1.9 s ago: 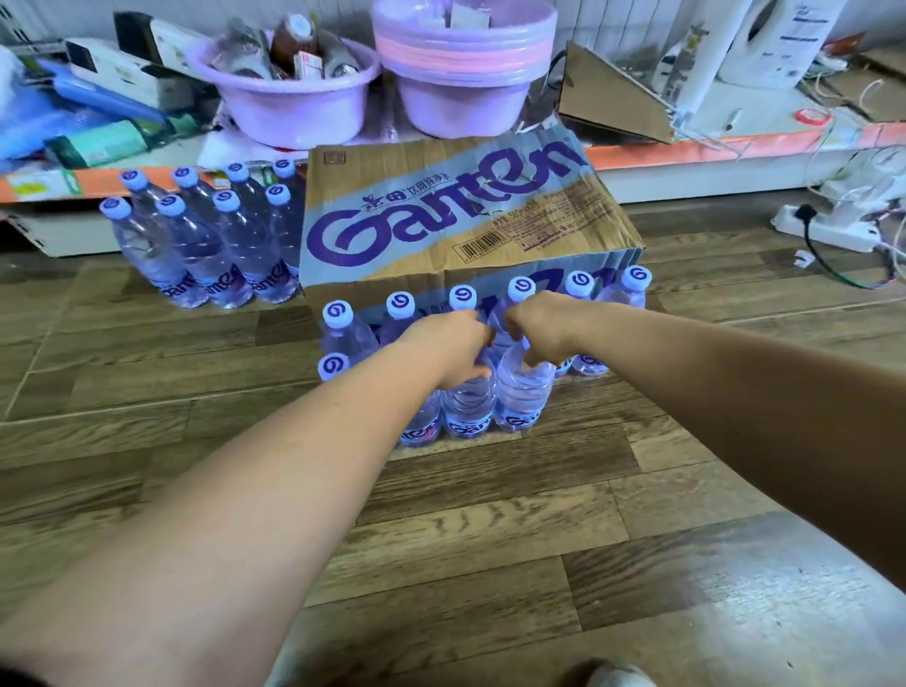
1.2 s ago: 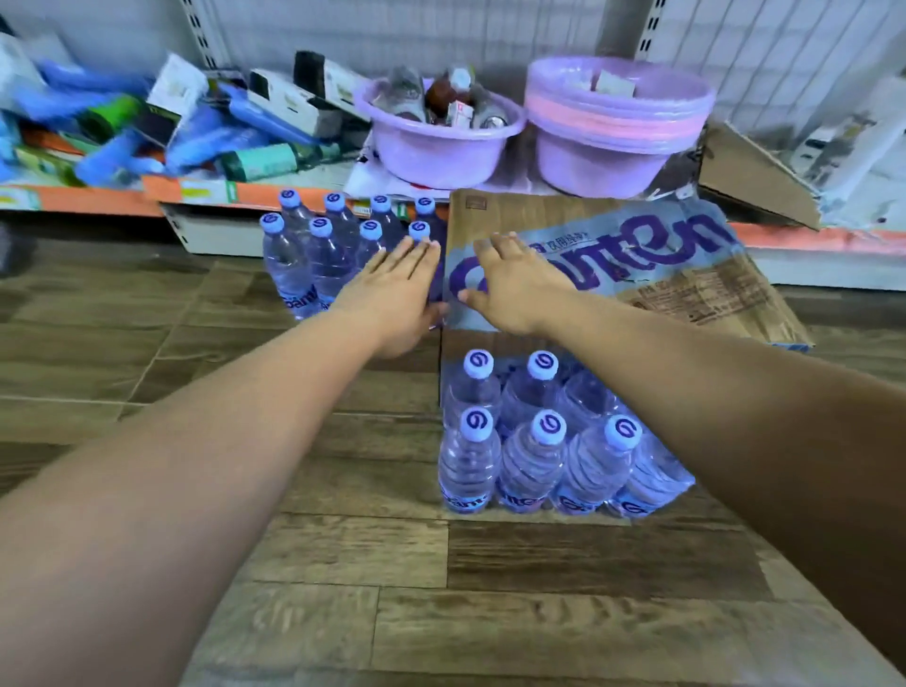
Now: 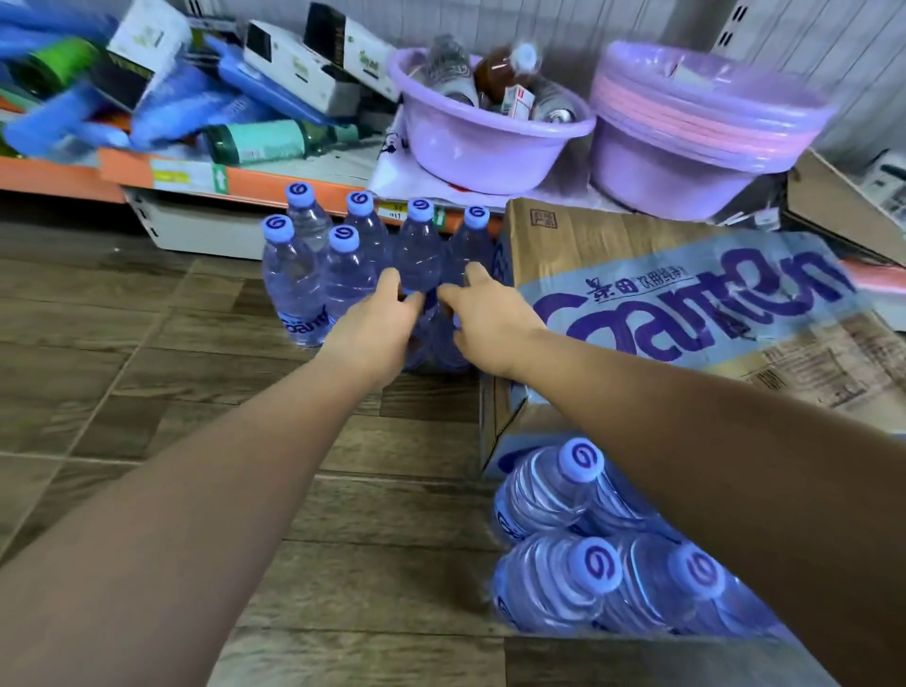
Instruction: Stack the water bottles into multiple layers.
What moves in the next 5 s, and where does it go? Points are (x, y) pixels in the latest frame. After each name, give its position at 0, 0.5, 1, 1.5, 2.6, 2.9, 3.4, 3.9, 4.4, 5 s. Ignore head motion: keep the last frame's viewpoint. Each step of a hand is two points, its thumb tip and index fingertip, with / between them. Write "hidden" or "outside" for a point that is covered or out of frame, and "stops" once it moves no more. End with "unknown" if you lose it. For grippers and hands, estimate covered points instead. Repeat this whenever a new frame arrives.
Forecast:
clear Ganten water bottle: (403, 337) (387, 411) (860, 265) outside outside stops
clear Ganten water bottle: (450, 333) (489, 443) outside outside outside outside stops
clear Ganten water bottle: (293, 280) (293, 280) (293, 280) (293, 280) (293, 280) (293, 280) (293, 280) (293, 280) (295, 295) (260, 552)
clear Ganten water bottle: (348, 276) (348, 276) (348, 276) (348, 276) (348, 276) (348, 276) (348, 276) (348, 276) (344, 313) (466, 535)
left hand: (407, 332)/(407, 310) (424, 360)/(410, 320) outside outside outside outside (437, 163)/(398, 116) (284, 240)/(287, 202) (304, 283)/(300, 255) (231, 481)/(232, 411)
right hand: (462, 322)/(447, 305) (471, 355)/(452, 345) outside outside outside outside (680, 262)/(668, 229) (338, 250)/(348, 208) (359, 280)/(352, 267) (456, 441)/(408, 383)

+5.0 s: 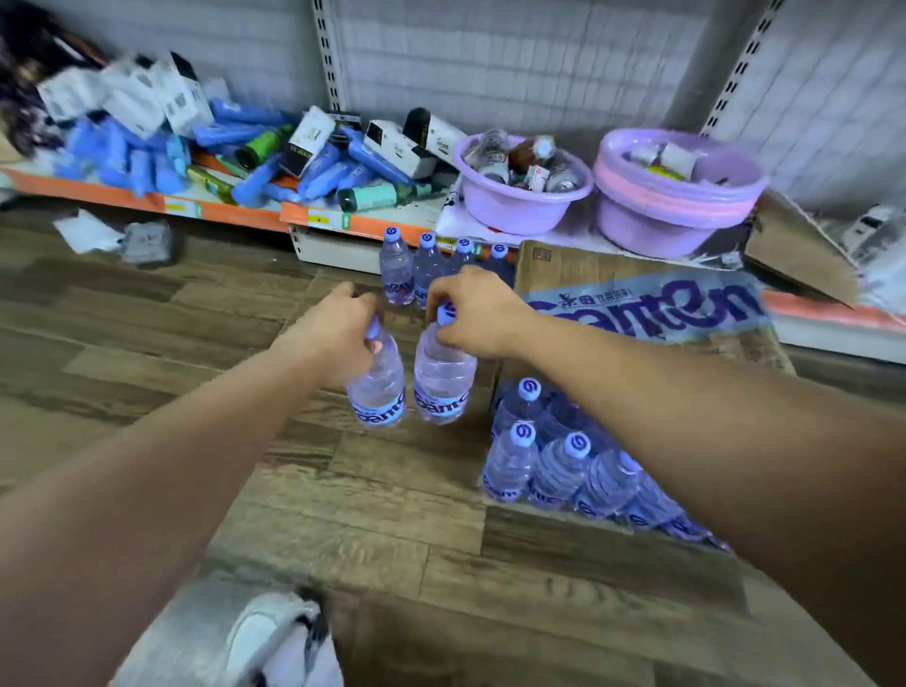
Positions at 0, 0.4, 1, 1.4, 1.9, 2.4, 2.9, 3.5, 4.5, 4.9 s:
clear Ganten water bottle: (375, 375) (441, 481) (510, 531) (515, 515) stops
clear Ganten water bottle: (444, 368) (545, 485) (573, 524) stops
clear Ganten water bottle: (463, 259) (463, 259) (463, 259) (463, 259) (463, 259) (463, 259) (463, 259) (457, 282) (504, 273) (664, 432)
clear Ganten water bottle: (498, 263) (498, 263) (498, 263) (498, 263) (498, 263) (498, 263) (498, 263) (481, 285) (594, 300) (764, 437)
left hand: (375, 338)/(373, 322) (455, 442)/(452, 437) (513, 523)/(519, 500) (533, 508)/(527, 479) (538, 471)/(518, 439) (435, 307)/(432, 261) (460, 255)/(464, 222) (443, 270)/(456, 252) (534, 214)/(516, 181) (726, 370)/(696, 333)
right hand: (439, 327)/(429, 314) (558, 438)/(538, 427) (590, 506)/(573, 493) (583, 497)/(562, 486) (560, 476)/(570, 450) (480, 332)/(498, 301) (490, 270)/(497, 246) (491, 271)/(488, 262) (597, 224)/(590, 207) (800, 381)/(780, 354)

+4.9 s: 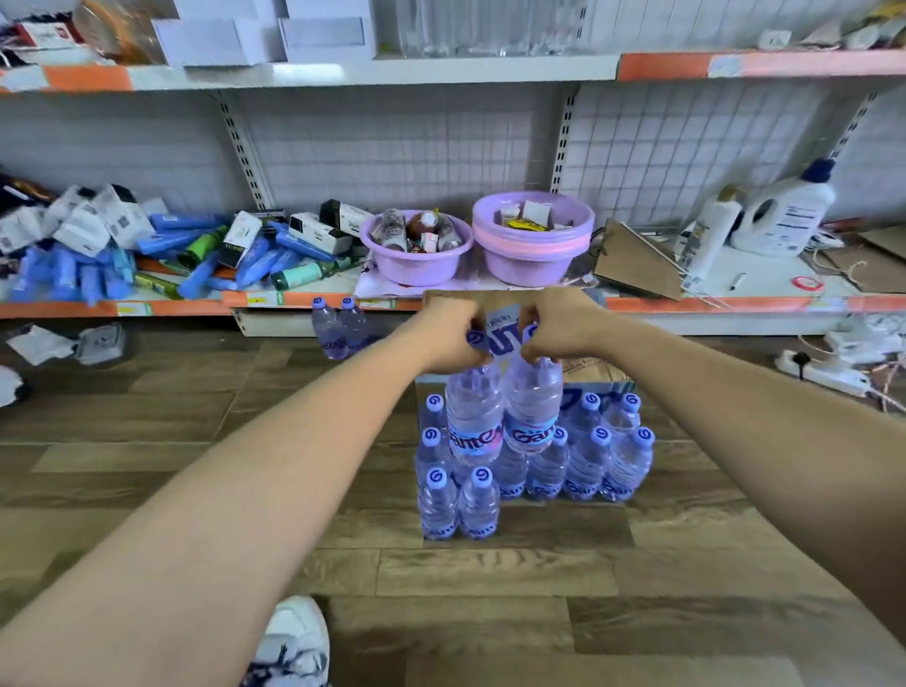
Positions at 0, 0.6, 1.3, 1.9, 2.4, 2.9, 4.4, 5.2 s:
clear Ganten water bottle: (474, 401) (528, 454) (525, 500) stops
clear Ganten water bottle: (532, 392) (588, 458) (563, 493) stops
clear Ganten water bottle: (328, 329) (328, 329) (328, 329) (328, 329) (328, 329) (328, 329) (487, 346) (629, 494)
clear Ganten water bottle: (354, 326) (354, 326) (354, 326) (354, 326) (354, 326) (354, 326) (550, 360) (672, 491)
left hand: (488, 356)/(478, 338) (542, 433)/(536, 410) (538, 482)/(523, 459) (538, 448)/(511, 427) (343, 346)/(331, 317) (317, 306)/(311, 278) (506, 295)/(479, 289) (655, 480)/(649, 461)
right hand: (528, 355)/(525, 342) (598, 434)/(589, 423) (572, 475)/(564, 463) (551, 453)/(559, 428) (408, 368)/(417, 346) (349, 319)/(354, 295) (546, 317)/(540, 304) (697, 465)/(678, 445)

